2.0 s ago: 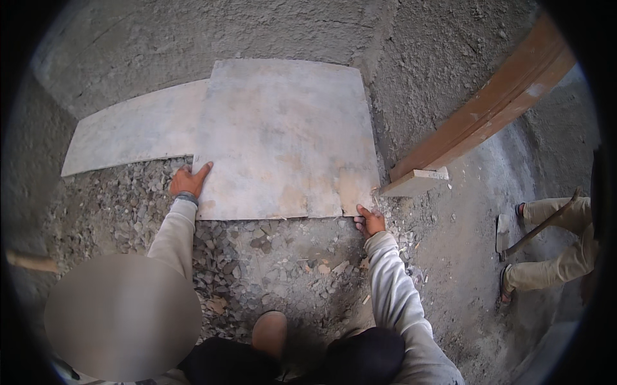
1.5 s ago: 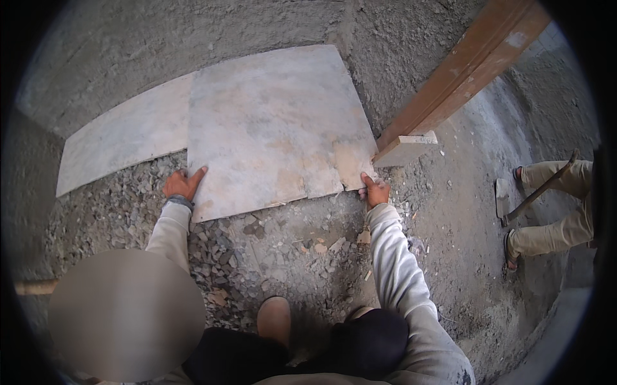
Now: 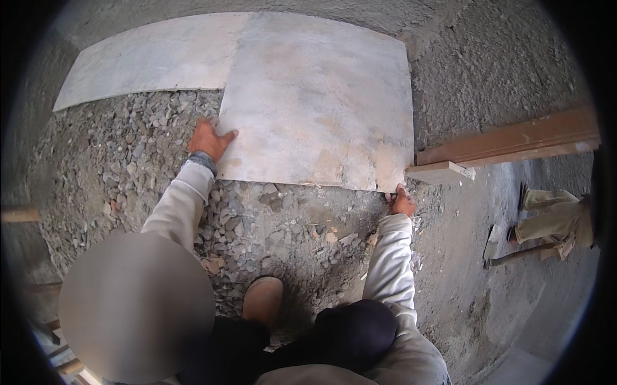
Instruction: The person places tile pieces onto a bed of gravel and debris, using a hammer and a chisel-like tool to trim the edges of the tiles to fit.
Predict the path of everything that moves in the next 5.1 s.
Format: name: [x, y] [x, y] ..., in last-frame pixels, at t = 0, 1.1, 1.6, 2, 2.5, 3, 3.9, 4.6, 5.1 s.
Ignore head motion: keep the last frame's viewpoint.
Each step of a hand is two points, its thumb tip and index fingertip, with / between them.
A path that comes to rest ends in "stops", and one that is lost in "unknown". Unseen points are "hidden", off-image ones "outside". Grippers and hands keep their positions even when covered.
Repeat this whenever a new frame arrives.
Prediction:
claw hammer with wooden handle: hidden hidden hidden hidden hidden hidden [400, 181] [400, 263] [442, 353]
left hand: [234, 132]/[214, 121] [234, 111]/[213, 114] [233, 103]/[213, 110] [237, 104]/[216, 113] [242, 107]/[216, 110] [297, 180]/[287, 146] [287, 186]/[290, 149] [232, 353]/[211, 338] outside/[160, 381]
right hand: [401, 184]/[398, 187] [390, 184]/[390, 185] [386, 186]/[386, 186] [387, 187]/[388, 188] [389, 186]/[393, 188] [391, 247]/[394, 244] [397, 233]/[395, 223] [398, 305]/[401, 309] outside

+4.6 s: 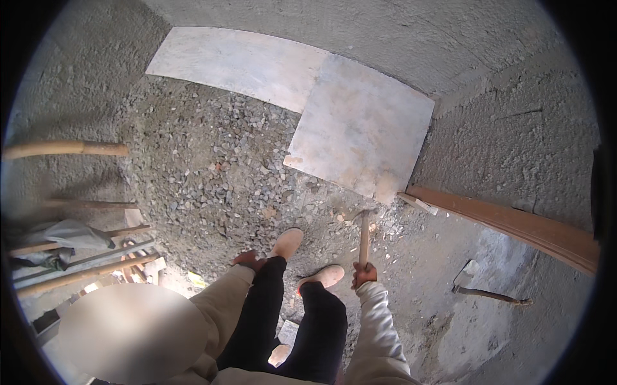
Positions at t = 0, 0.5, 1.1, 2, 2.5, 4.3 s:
claw hammer with wooden handle: [364, 241] [367, 297] [361, 316] [389, 267] [397, 225] [438, 119]
left hand: [265, 261]/[255, 252] [222, 274]/[217, 270] [223, 244]/[221, 243] [247, 216]/[237, 219] [259, 157]/[248, 160] [290, 122]/[287, 131]
right hand: [356, 261]/[358, 265] [350, 321]/[353, 326] [347, 331]/[350, 336] [376, 285]/[375, 289] [376, 250]/[381, 255] [435, 119]/[429, 121]

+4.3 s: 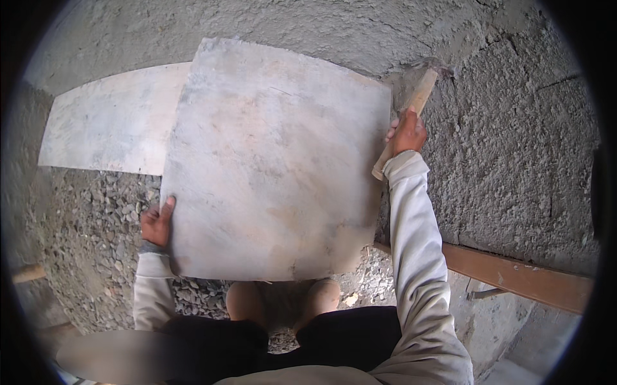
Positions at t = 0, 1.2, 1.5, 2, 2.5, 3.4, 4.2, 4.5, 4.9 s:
large square whitish panel: [275, 164] [175, 174] stops
claw hammer with wooden handle: [415, 108] [399, 99] [390, 96] [413, 95] [429, 97] [414, 97] [397, 110] [414, 99] [410, 98]
left hand: [167, 199]/[170, 212] [77, 35]/[76, 19] outside [274, 202]/[304, 172] [279, 265]/[275, 239] [267, 281]/[278, 243] [283, 305]/[285, 265] [270, 289]/[272, 251] [277, 274]/[278, 236]
right hand: [412, 110]/[401, 115] [391, 102]/[382, 111] [388, 99]/[381, 109] [397, 99]/[404, 106] [405, 101]/[411, 106] [407, 99]/[410, 107] [391, 108]/[398, 116] [406, 104]/[409, 112] [400, 100]/[406, 112]

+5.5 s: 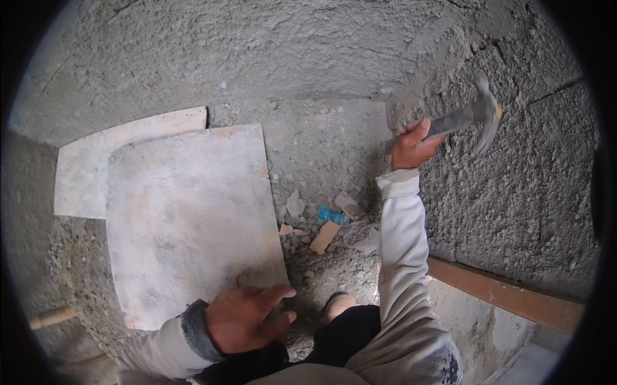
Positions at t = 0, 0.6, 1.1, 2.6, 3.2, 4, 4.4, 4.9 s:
claw hammer with wooden handle: [448, 124] [399, 123] [458, 117] [441, 118] [399, 121] [396, 145] [355, 168] [325, 185]
left hand: [290, 319]/[287, 294] [292, 319]/[287, 293] [295, 319]/[295, 295] [295, 327]/[294, 302] [292, 316]/[290, 292] [290, 306]/[287, 284] [304, 309]/[301, 286] [299, 347]/[292, 318]
right hand: [408, 123]/[413, 127] [391, 131]/[399, 134] [418, 124]/[418, 125] [405, 130]/[409, 132] [388, 132]/[400, 134] [384, 157]/[391, 161] [357, 175]/[366, 174] [377, 101]/[371, 108]

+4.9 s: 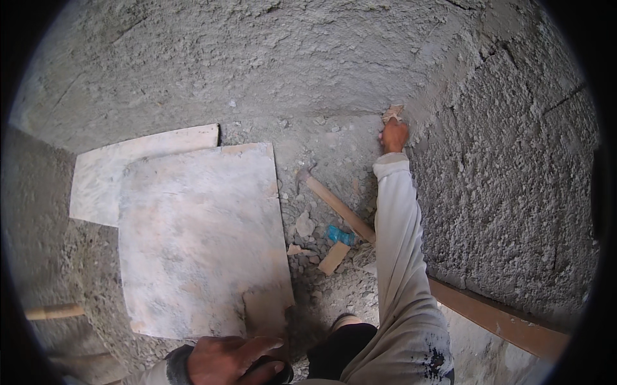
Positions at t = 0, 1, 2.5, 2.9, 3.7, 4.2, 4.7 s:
small chunk of mortar debris: [393, 116] [394, 117] [92, 379] hidden hidden hidden hidden
left hand: [286, 370]/[282, 341] [259, 379]/[259, 354] [252, 330]/[253, 315] [243, 332]/[244, 318] [237, 343]/[233, 329] [229, 342]/[224, 329] [233, 329]/[230, 317]
right hand: [390, 117]/[384, 125] [390, 120]/[382, 127] [112, 357]/[99, 343] [110, 259]/[118, 262] [392, 132]/[385, 120] [383, 124]/[384, 119] [391, 128]/[388, 118]

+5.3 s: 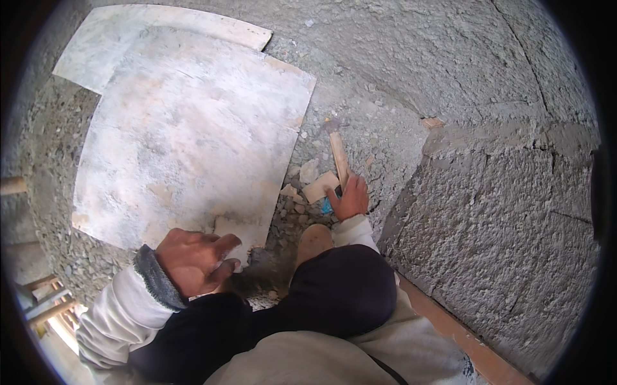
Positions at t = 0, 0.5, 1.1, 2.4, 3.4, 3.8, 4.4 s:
claw hammer with wooden handle: [341, 166] [382, 126] [383, 135] [387, 130] [404, 95] [393, 142] [388, 125]
left hand: [232, 265]/[232, 245] [232, 282]/[233, 263] [224, 285]/[229, 264] [210, 271]/[211, 250] [211, 288]/[217, 271] [205, 285]/[207, 268] [201, 272]/[204, 258]
right hand: [338, 180]/[351, 178] [384, 151]/[395, 150] [389, 158]/[399, 162] [395, 159]/[404, 162] [437, 125]/[449, 117] [412, 163]/[422, 163] [411, 149]/[424, 150]

